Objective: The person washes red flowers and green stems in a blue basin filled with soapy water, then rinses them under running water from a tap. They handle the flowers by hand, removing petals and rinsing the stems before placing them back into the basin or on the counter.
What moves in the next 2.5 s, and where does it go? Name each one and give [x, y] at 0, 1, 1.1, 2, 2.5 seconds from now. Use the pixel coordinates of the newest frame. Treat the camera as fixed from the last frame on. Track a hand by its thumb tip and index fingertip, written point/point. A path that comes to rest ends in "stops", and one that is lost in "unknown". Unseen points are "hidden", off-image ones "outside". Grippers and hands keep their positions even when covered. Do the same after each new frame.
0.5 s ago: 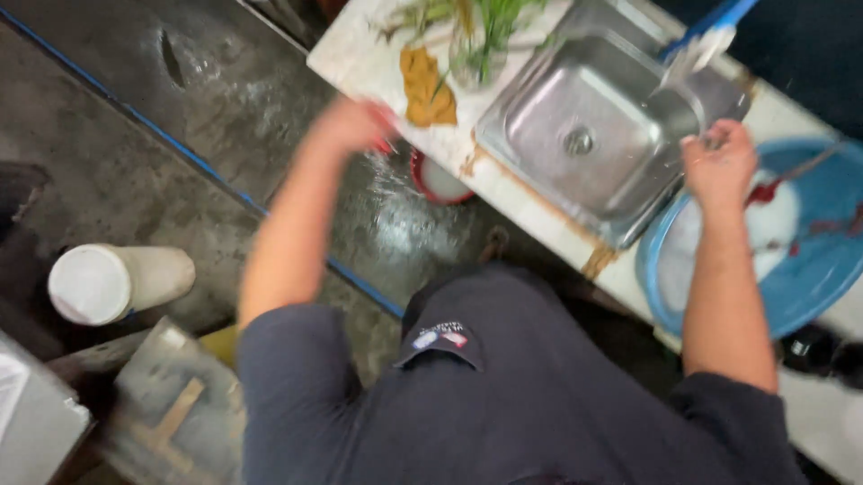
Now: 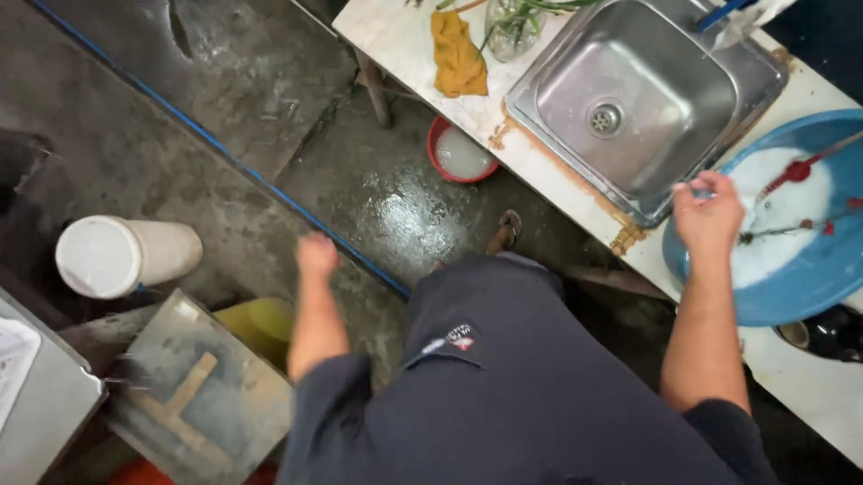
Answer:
red flower head: [320, 240] [395, 177] [400, 178] outside outside
left hand: [329, 250]/[333, 247] [389, 180]/[396, 176] [396, 181]/[399, 175] outside outside
right hand: [677, 194]/[693, 181] [400, 199]/[419, 164] [404, 199]/[422, 163] outside outside

